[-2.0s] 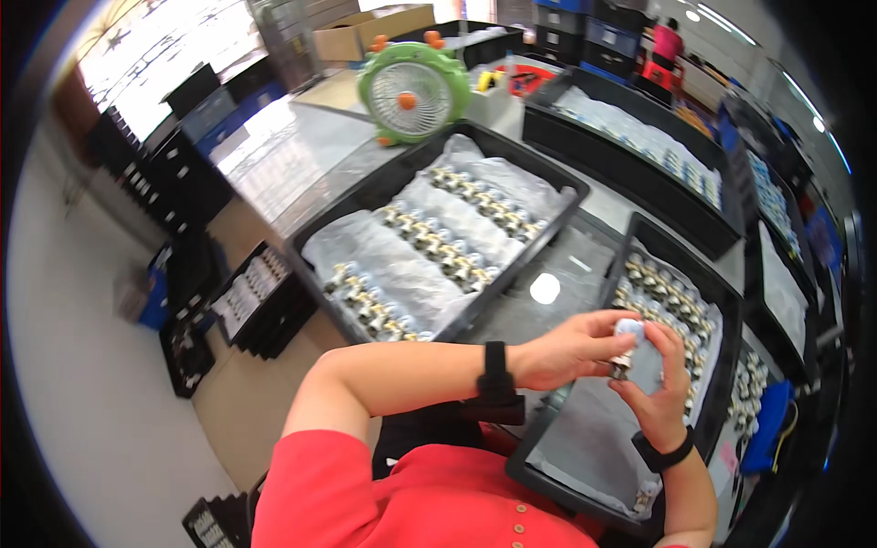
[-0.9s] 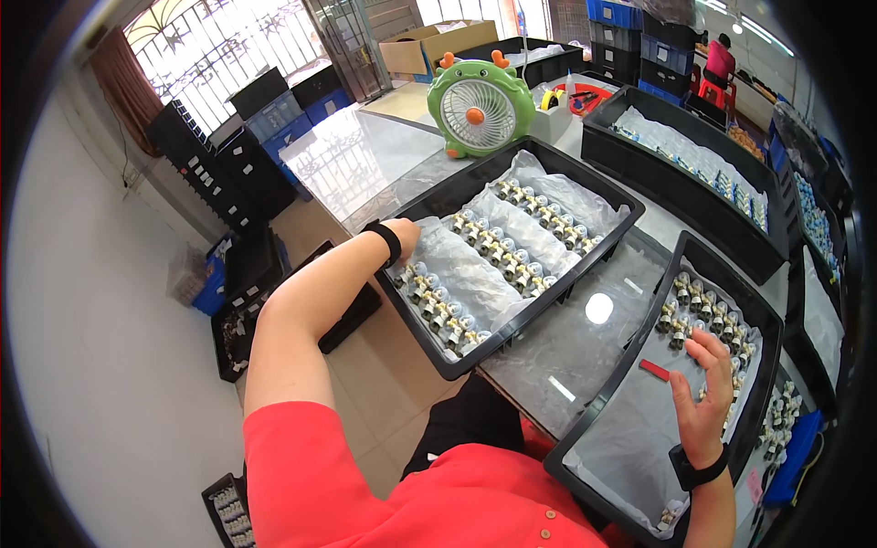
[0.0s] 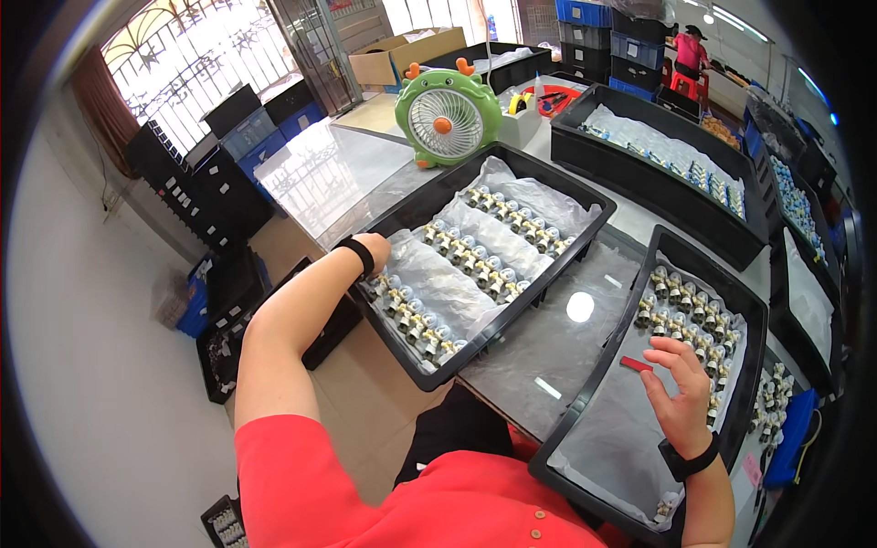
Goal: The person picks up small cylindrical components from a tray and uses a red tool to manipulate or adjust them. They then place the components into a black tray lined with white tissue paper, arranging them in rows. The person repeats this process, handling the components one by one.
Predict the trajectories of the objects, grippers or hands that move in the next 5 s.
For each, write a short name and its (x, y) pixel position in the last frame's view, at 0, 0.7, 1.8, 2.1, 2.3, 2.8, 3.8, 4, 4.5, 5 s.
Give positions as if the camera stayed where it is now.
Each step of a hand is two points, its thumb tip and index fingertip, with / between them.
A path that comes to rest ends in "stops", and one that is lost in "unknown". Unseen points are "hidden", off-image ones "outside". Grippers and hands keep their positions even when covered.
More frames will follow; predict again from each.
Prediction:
left hand: (369, 274)/(372, 265) (368, 274)/(363, 272) (566, 237)/(571, 220) (572, 234)/(573, 217) (580, 232)/(573, 210) (530, 211)/(515, 192) (644, 341)/(648, 347) (646, 355)/(654, 360) (651, 367)/(658, 371) (652, 370)/(659, 372)
right hand: (649, 376)/(652, 354) (639, 384)/(642, 367) (624, 394)/(625, 374) (622, 395)/(624, 376) (624, 396)/(627, 376) (628, 392)/(630, 373) (664, 363)/(666, 345) (661, 361)/(676, 325) (656, 347)/(671, 306) (654, 354)/(671, 315)

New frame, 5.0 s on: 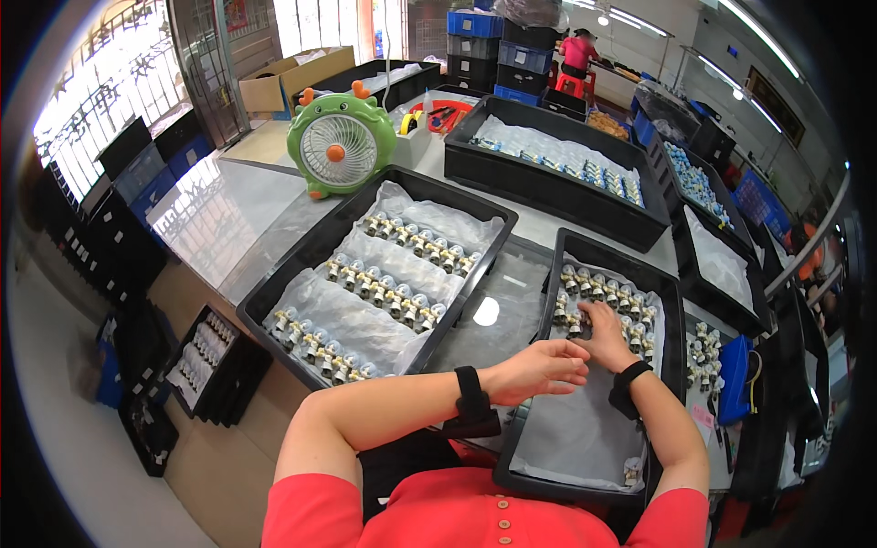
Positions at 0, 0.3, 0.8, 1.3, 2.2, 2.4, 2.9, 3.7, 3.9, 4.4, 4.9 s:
small white and gold figurine with pale blue hair: (574, 321) (574, 326) (570, 335) stops
left hand: (581, 360)/(587, 360) (576, 361)/(584, 360) (579, 363)/(586, 361) (578, 366)/(587, 365) (399, 204)/(407, 202) (393, 200)/(404, 196) (396, 211)/(405, 201) (410, 212)/(393, 192) (414, 220)/(391, 198) (467, 258)/(467, 231) (468, 244)/(470, 218)
right hand: (574, 343)/(582, 305) (572, 346)/(581, 307) (574, 360)/(577, 323) (570, 362)/(576, 323) (568, 370)/(572, 330) stops

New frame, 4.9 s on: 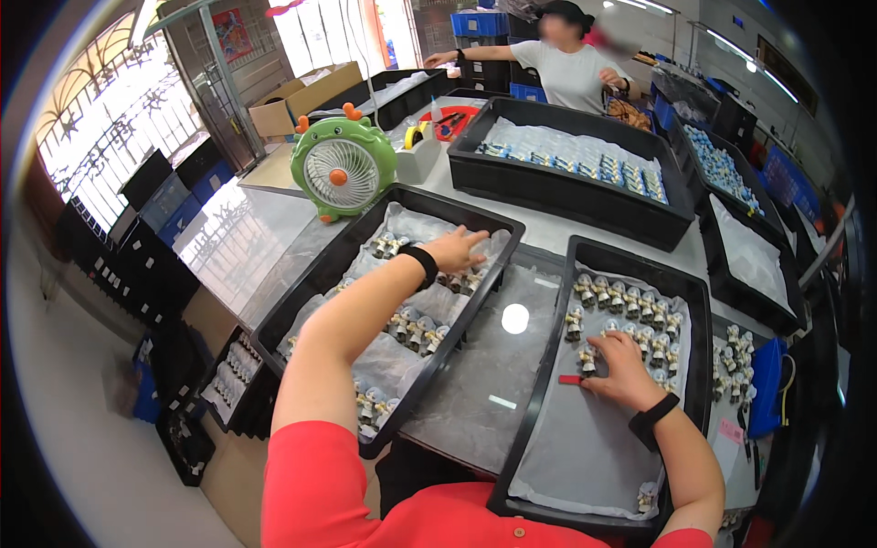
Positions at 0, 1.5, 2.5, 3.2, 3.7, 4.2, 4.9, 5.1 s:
left hand: (482, 259)/(485, 231) (577, 370)/(583, 328) (579, 370)/(585, 325) (582, 370)/(588, 327) (579, 370)/(584, 323) (576, 362)/(586, 328) (572, 354)/(591, 332) (570, 353)/(587, 337)
right hand: (587, 385)/(592, 342) (574, 391)/(587, 333) (576, 387)/(591, 331) (577, 389)/(590, 331) (576, 387)/(590, 330) (573, 390)/(597, 326) (575, 395)/(602, 322) (574, 396)/(601, 321)

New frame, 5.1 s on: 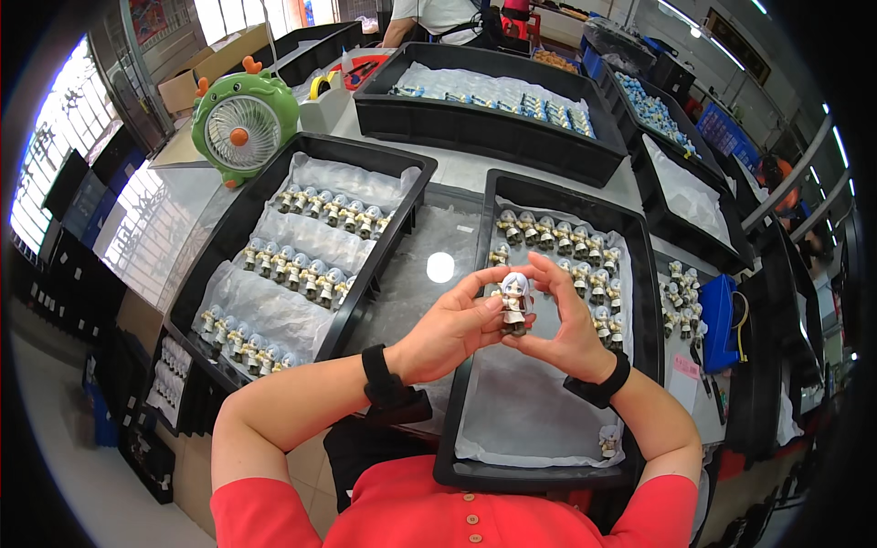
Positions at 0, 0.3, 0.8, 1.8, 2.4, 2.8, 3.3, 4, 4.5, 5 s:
small white and gold figurine with pale blue hair: (514, 303) (511, 312) (513, 303) (517, 303) (510, 305) (511, 302) (503, 299) (503, 306) (499, 309) (480, 306)
left hand: (499, 293)/(517, 275) (498, 288)/(519, 287) (513, 292)/(538, 286) (504, 281)/(537, 280) (493, 279)/(531, 282) (496, 279)/(530, 284) (497, 282)/(522, 278) (494, 289)/(517, 288) (489, 290)/(510, 291) (476, 286)/(493, 286)
right hand: (510, 342)/(532, 255) (512, 344)/(536, 269) (520, 330)/(531, 270) (521, 332)/(540, 258) (508, 345)/(532, 259) (505, 343)/(529, 258) (509, 337)/(522, 269) (550, 282)/(540, 274) (699, 340)/(698, 337) (627, 365)/(640, 354)

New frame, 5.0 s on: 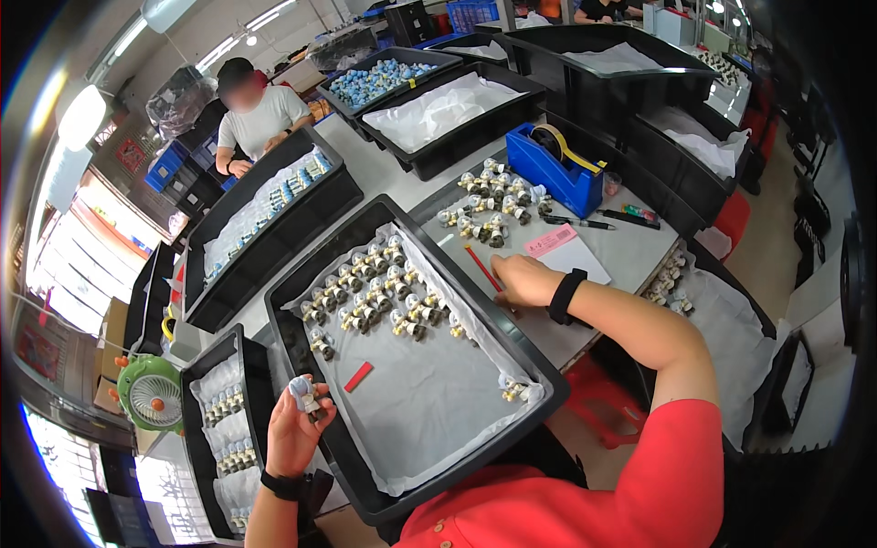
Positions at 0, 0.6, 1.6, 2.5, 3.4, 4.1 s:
black pen-shaped craft knife: hidden hidden (388, 255) (342, 280) (352, 345) (338, 376)
left hand: (286, 394)/(307, 378) (287, 396)/(308, 379) (299, 385)/(316, 369) (295, 387)/(316, 367) (296, 387)/(315, 369) (300, 388)/(322, 365)
right hand: (500, 298)/(506, 276) (497, 284)/(496, 277) (381, 261)/(376, 256) (353, 266)/(342, 246) (348, 357)/(335, 342) (355, 378)/(315, 368)

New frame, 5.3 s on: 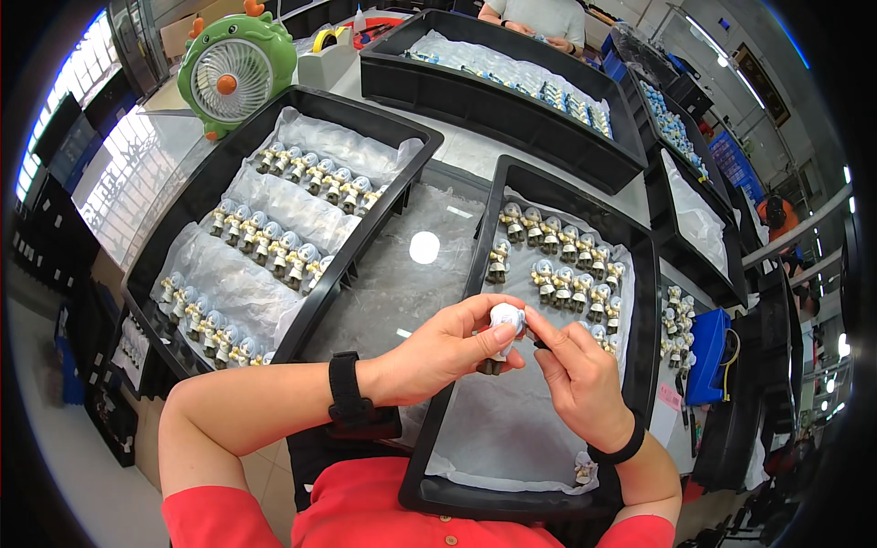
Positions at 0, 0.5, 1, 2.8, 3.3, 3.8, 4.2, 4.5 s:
small white and gold figurine with pale blue hair: (503, 336) (509, 342) (513, 347) (515, 338) (519, 340) (522, 346) (523, 346) (515, 329)
black pen-shaped craft knife: (537, 341) (575, 340) (573, 343) hidden hidden hidden hidden hidden
left hand: (513, 322)/(527, 312) (520, 338)/(531, 317) (525, 350)/(534, 325) (505, 322)/(526, 300) (514, 330)/(530, 304) (519, 342)/(538, 311) (517, 340)/(535, 313) (505, 325)/(517, 299)
right hand: (540, 355)/(532, 311) (543, 336)/(539, 336) (537, 344)/(536, 337) (627, 322)/(624, 299) (534, 343)/(537, 311) (535, 344)/(538, 315) (535, 342)/(537, 316) (518, 355)/(535, 311)

